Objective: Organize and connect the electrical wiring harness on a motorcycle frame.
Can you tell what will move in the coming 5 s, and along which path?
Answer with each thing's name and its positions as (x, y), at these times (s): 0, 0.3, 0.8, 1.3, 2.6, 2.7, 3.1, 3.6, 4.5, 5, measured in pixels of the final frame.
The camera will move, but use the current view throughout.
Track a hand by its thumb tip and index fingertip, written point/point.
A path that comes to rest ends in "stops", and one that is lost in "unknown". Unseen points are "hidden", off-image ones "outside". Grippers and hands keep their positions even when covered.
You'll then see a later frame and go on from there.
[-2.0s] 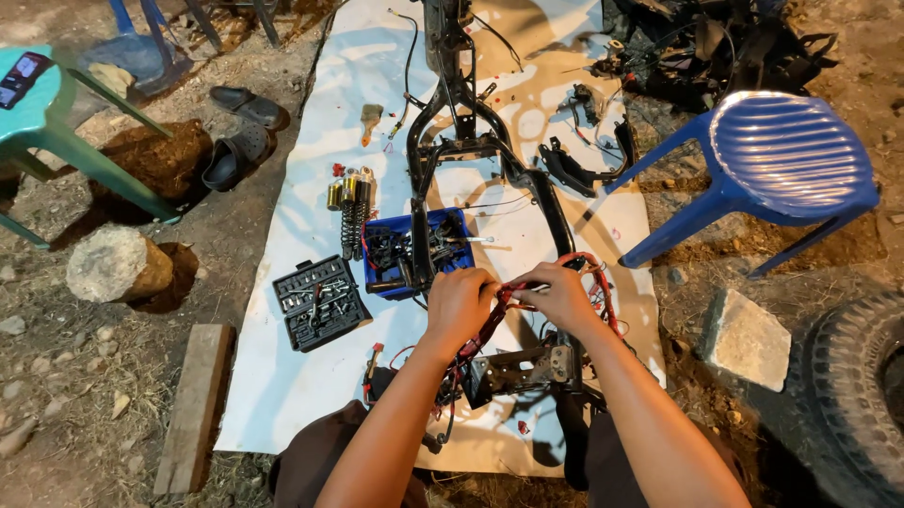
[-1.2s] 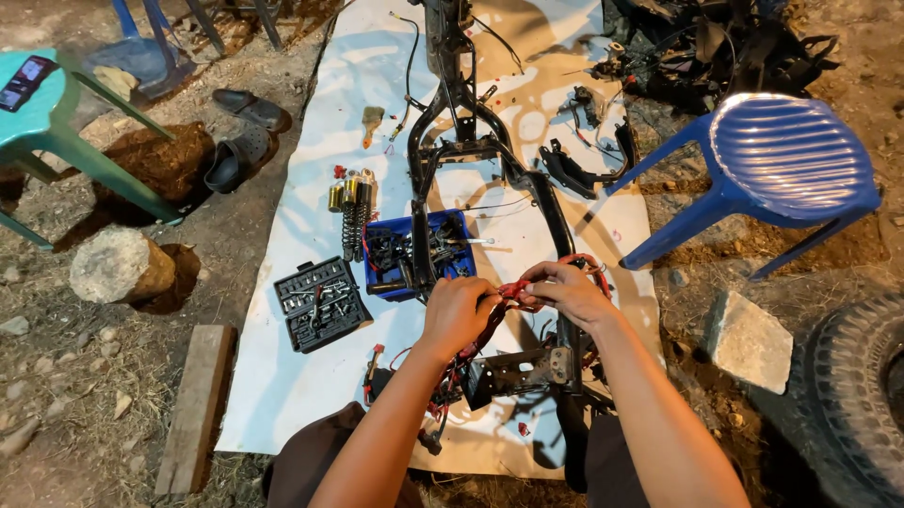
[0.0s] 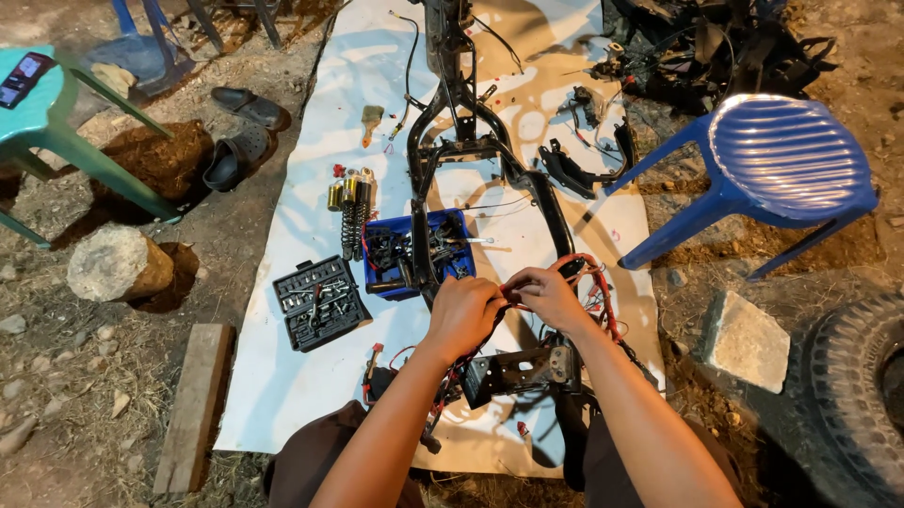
right hand: (514, 293)/(506, 286) (530, 305)/(508, 294) (508, 308)/(510, 285) (522, 291)/(517, 277) (519, 304)/(520, 294) (518, 305)/(520, 287) (523, 293)/(519, 280) (528, 290)/(521, 280) (511, 315)/(507, 293) (511, 311)/(507, 280)

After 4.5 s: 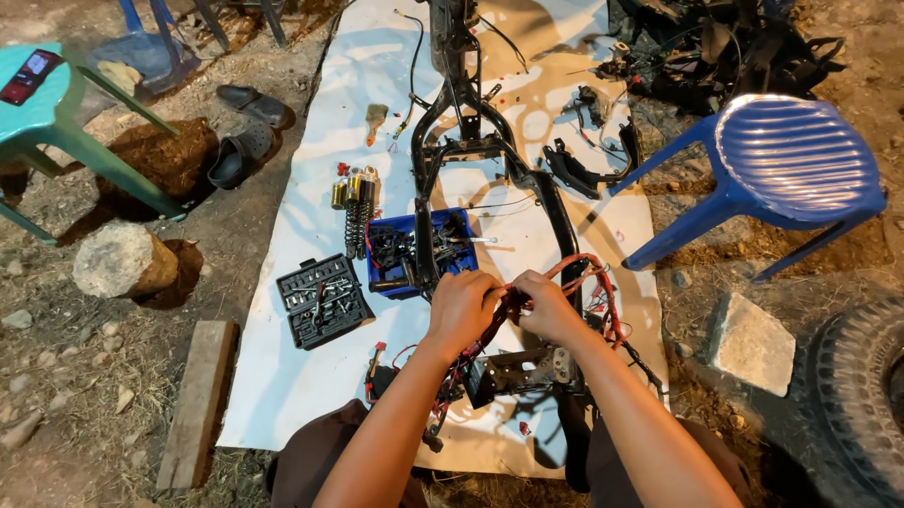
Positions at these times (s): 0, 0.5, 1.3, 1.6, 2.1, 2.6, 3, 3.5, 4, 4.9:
right hand: (515, 314)/(511, 293) (515, 310)/(511, 279) (523, 299)/(523, 286) (525, 297)/(526, 285) (530, 285)/(532, 265) (526, 294)/(535, 288) (527, 300)/(527, 295) (522, 291)/(525, 281) (520, 309)/(511, 294) (525, 298)/(526, 288)

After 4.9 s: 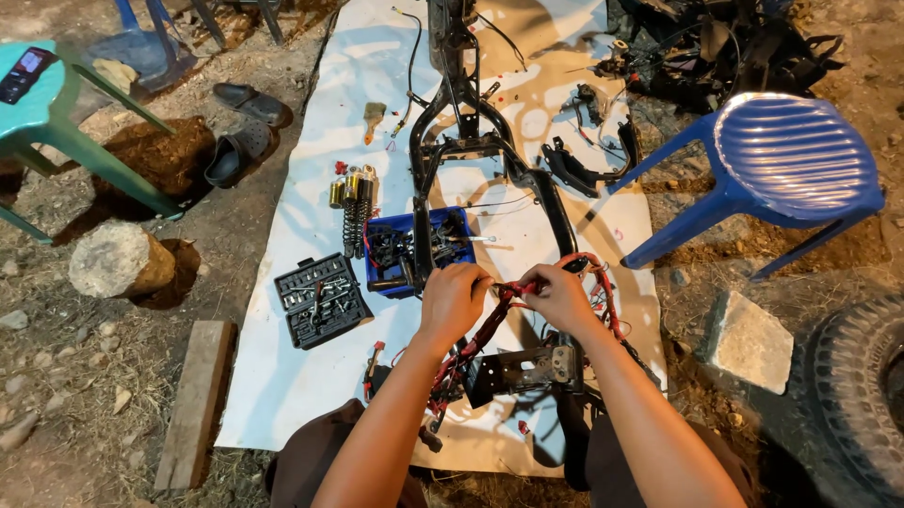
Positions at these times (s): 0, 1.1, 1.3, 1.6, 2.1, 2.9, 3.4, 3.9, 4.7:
red and black wiring harness: (510, 292) (514, 290) (517, 290) (524, 289) (527, 291) stops
left hand: (491, 279)/(484, 283) (504, 291)/(479, 236) (511, 291)/(489, 247) (511, 289)/(507, 285) (519, 295)/(519, 292) (519, 290)/(516, 289) (517, 287)/(513, 287) (522, 300)/(522, 299) (517, 293)/(515, 291)
right hand: (523, 296)/(524, 286) (536, 285)/(531, 270) (529, 286)/(526, 269) (526, 291)/(524, 273) (539, 287)/(533, 275) (525, 311)/(525, 283) (537, 288)/(540, 274) (537, 279)/(539, 267) (529, 317)/(529, 290)

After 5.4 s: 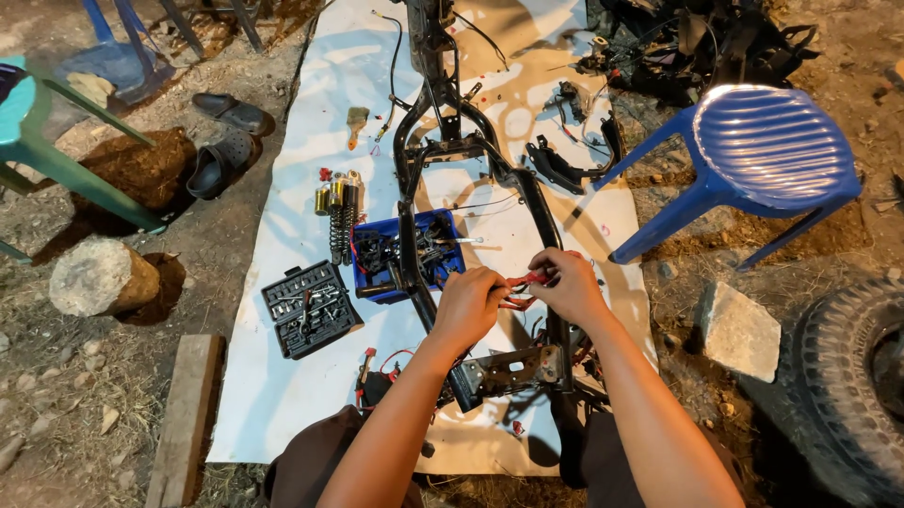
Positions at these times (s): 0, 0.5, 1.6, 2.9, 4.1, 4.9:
right hand: (532, 288)/(534, 268) (526, 288)/(522, 276) (527, 296)/(526, 281) (520, 312)/(516, 288) (540, 276)/(552, 257) (516, 315)/(513, 290)

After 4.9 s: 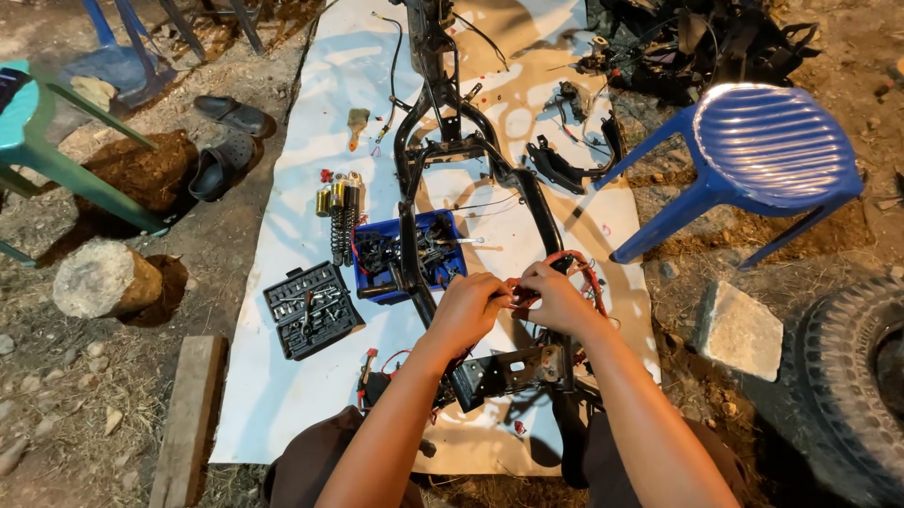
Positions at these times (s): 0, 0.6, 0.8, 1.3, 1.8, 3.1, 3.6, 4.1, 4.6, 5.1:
left hand: (509, 301)/(507, 298) (505, 295)/(502, 293) (504, 293)/(501, 294) (492, 290)/(492, 292) (488, 288)/(488, 292) (491, 288)/(484, 292) (492, 291)/(470, 283) (520, 295)/(524, 281) (530, 296)/(526, 279) (518, 287)/(513, 286)
right hand: (516, 314)/(513, 290) (530, 307)/(520, 284) (531, 297)/(530, 279) (551, 283)/(553, 268) (567, 261)/(576, 249) (552, 261)/(548, 263) (538, 289)/(536, 276) (536, 275)/(537, 273) (533, 274)/(532, 283) (538, 293)/(524, 277)

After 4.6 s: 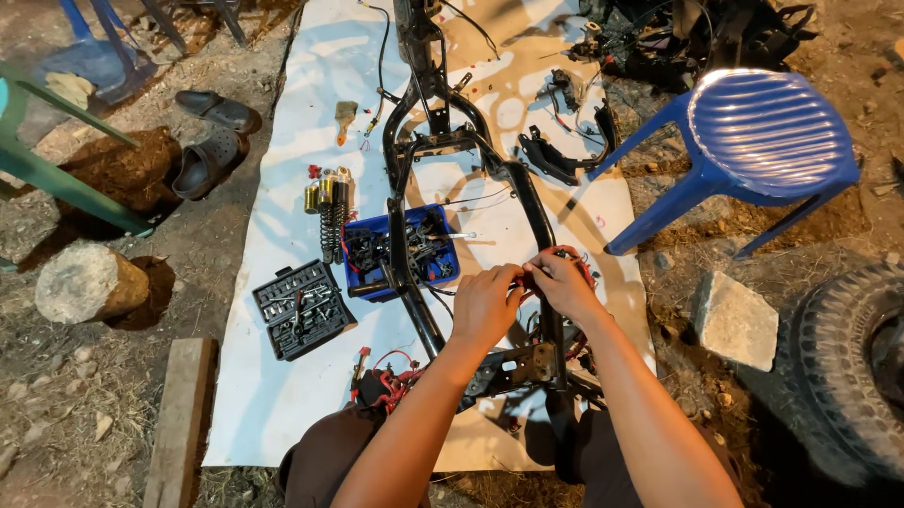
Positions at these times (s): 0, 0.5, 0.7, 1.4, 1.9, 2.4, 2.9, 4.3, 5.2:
left hand: (522, 290)/(518, 272) (510, 281)/(505, 280) (505, 280)/(500, 286) (496, 284)/(489, 293) (497, 295)/(505, 307) (503, 286)/(494, 304) (512, 294)/(503, 285) (516, 310)/(519, 299) (514, 310)/(516, 299)
right hand: (526, 267)/(524, 276) (531, 286)/(517, 270) (526, 290)/(523, 278) (531, 291)/(527, 283) (527, 295)/(525, 277) (515, 306)/(514, 298) (534, 284)/(529, 288) (538, 270)/(539, 281) (530, 287)/(529, 268)

